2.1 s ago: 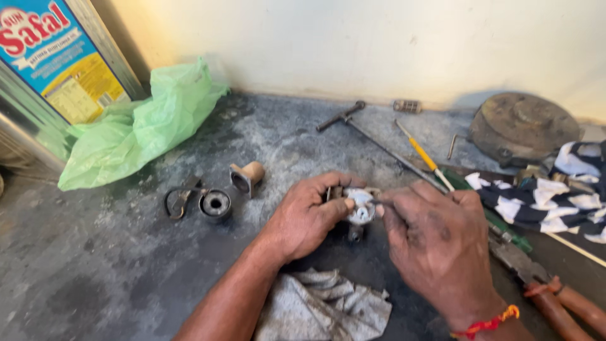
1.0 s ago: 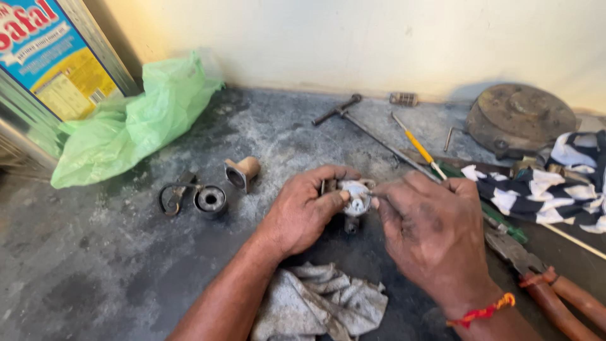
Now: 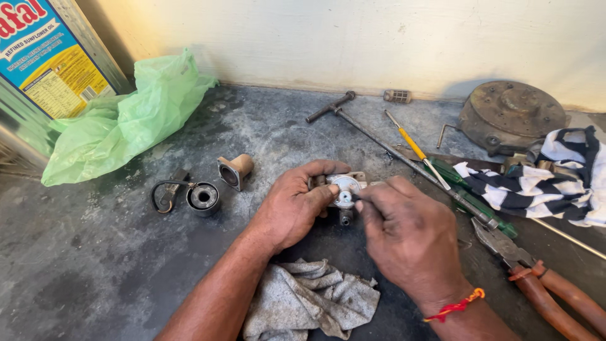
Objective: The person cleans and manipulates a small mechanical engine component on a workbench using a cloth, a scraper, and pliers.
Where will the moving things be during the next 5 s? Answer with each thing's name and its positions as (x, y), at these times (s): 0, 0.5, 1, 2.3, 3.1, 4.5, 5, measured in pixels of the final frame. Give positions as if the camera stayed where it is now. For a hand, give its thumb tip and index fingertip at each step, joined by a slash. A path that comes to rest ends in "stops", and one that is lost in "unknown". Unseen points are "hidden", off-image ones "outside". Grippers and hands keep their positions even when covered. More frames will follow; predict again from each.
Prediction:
small metal valve body with round face and stem: (344, 192) (344, 193) (342, 193) (394, 208) (340, 211) stops
flat metal scraper blade: (358, 197) (364, 196) (359, 199) (492, 165) (435, 156) (436, 157) (397, 229)
left hand: (336, 189)/(346, 173) (335, 189)/(344, 172) (333, 189)/(344, 172) (359, 191)/(382, 170) (341, 178)/(351, 172) (328, 164)/(364, 165) (309, 142)/(364, 166)
right hand: (365, 203)/(367, 194) (368, 200)/(372, 193) (363, 204)/(367, 195) (447, 170)/(429, 170) (407, 177)/(396, 186) (379, 204)/(373, 192) (363, 222)/(365, 211)

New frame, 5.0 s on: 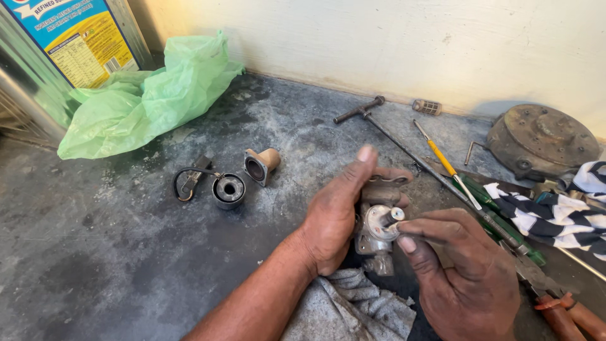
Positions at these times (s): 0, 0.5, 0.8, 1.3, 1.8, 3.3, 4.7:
flat metal scraper blade: (445, 251) (460, 277) (477, 268) (467, 270) (489, 236) (494, 198) (457, 187)
left hand: (360, 148)/(407, 178) (367, 151)/(409, 185) (368, 150)/(409, 187) (369, 150)/(407, 185) (365, 147)/(407, 182) (355, 147)/(406, 194) (371, 159)/(412, 199)
right hand: (405, 238)/(411, 228) (393, 243)/(395, 229) (396, 243)/(398, 229) (395, 242)/(396, 226) (398, 238)/(400, 225) (417, 235)/(414, 224) (410, 231)/(404, 217)

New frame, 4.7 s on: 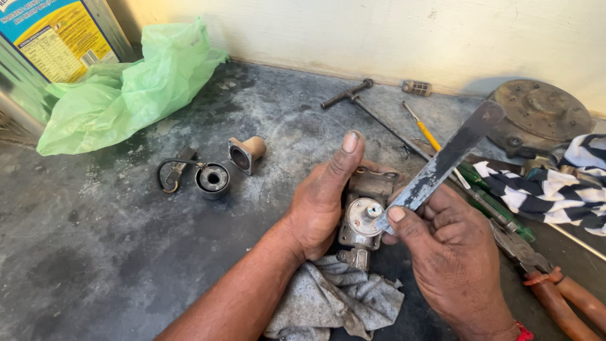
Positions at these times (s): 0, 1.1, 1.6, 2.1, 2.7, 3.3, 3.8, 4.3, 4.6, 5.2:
flat metal scraper blade: (442, 166) (453, 164) (453, 162) (437, 163) (456, 165) (458, 167) (459, 163) (458, 160) (457, 162) (467, 162)
left hand: (351, 139)/(397, 181) (347, 138)/(389, 178) (350, 140)/(390, 177) (356, 140)/(394, 186) (345, 140)/(383, 175) stops

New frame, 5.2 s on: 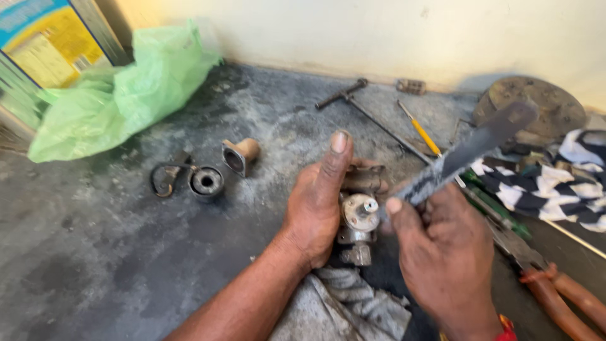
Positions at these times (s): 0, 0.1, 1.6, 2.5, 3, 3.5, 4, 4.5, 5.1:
small metal valve body with round face and stem: (360, 214) (357, 216) (357, 212) (357, 217) (357, 216) (361, 202) (363, 204) (357, 199) (360, 198)
flat metal scraper blade: (458, 159) (454, 170) (458, 158) (446, 176) (447, 178) (470, 165) (466, 166) (454, 166) (456, 161)
left hand: (334, 141)/(373, 172) (333, 135)/(373, 168) (332, 142)/(372, 171) (327, 130)/(373, 163) (324, 129)/(373, 164) (321, 140)/(372, 153) (347, 153)/(375, 159) (335, 148)/(363, 156) (327, 154)/(356, 160)
right hand: (392, 208)/(393, 201) (390, 205)/(392, 198) (383, 196)/(385, 198) (392, 210)/(395, 209) (387, 210)/(391, 212) (410, 198)/(418, 191) (402, 197)/(404, 204) (394, 195)/(400, 189) (397, 190)/(403, 190)

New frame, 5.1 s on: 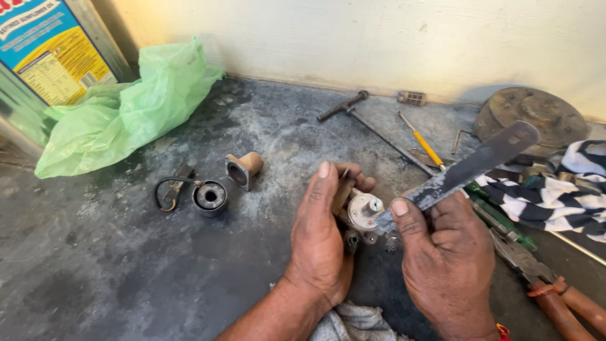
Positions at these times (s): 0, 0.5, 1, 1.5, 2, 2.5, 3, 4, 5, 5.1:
small metal valve body with round face and stem: (363, 213) (362, 221) (354, 221) (355, 220) (352, 224) (350, 220) (354, 216) (356, 223) (360, 234) (360, 239)
flat metal scraper blade: (458, 175) (450, 168) (444, 177) (449, 177) (448, 182) (457, 186) (449, 178) (443, 188) (456, 177) (443, 174)
left hand: (328, 169)/(358, 174) (339, 184)/(357, 194) (317, 189)/(336, 210) (317, 188)/(336, 209) (313, 189)/(331, 211) (309, 187)/(327, 210) (315, 187)/(330, 209) (320, 187)/(333, 210) (321, 160)/(351, 185) (316, 159)/(348, 183)
right hand: (399, 204)/(406, 203) (395, 204)/(400, 199) (391, 212)/(398, 202) (390, 212)/(398, 203) (390, 214)/(395, 205) (396, 214)/(402, 204) (387, 213)/(395, 208) (385, 213)/(397, 213) (409, 203)/(407, 210) (406, 201)/(401, 210)

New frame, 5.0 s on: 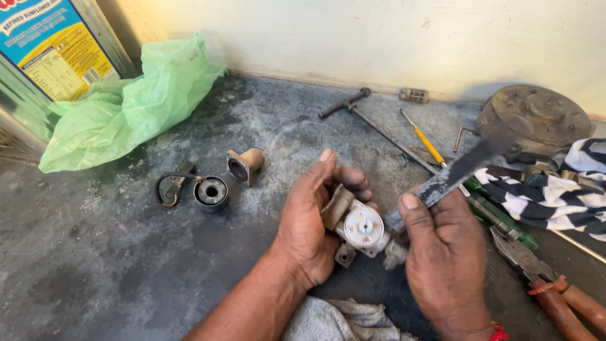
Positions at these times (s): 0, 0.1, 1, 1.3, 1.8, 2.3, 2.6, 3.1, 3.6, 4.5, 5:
small metal valve body with round face and stem: (362, 228) (362, 233) (366, 239) (369, 240) (403, 223) (397, 213) (365, 205) (364, 211) stops
flat metal scraper blade: (458, 171) (445, 169) (441, 163) (409, 149) (467, 167) (466, 170) (455, 155) (486, 176) (465, 177) (454, 180) (506, 226)
left hand: (323, 155)/(352, 179) (318, 153)/(350, 177) (300, 158)/(345, 183) (307, 150)/(354, 174) (379, 187)/(390, 173) (369, 179)/(390, 167) (334, 157)/(364, 170) (358, 163)/(370, 186) (372, 172)/(374, 187) (371, 172)/(370, 189) (364, 167)/(370, 191)
right hand: (410, 198)/(408, 205) (408, 196)/(403, 205) (415, 195)/(400, 193) (402, 203)/(383, 194) (449, 197)/(422, 194) (448, 200)/(424, 182) (439, 197)/(427, 192) (423, 203)/(425, 200) (408, 207)/(425, 192) (394, 209)/(414, 194) (430, 212)/(441, 207)

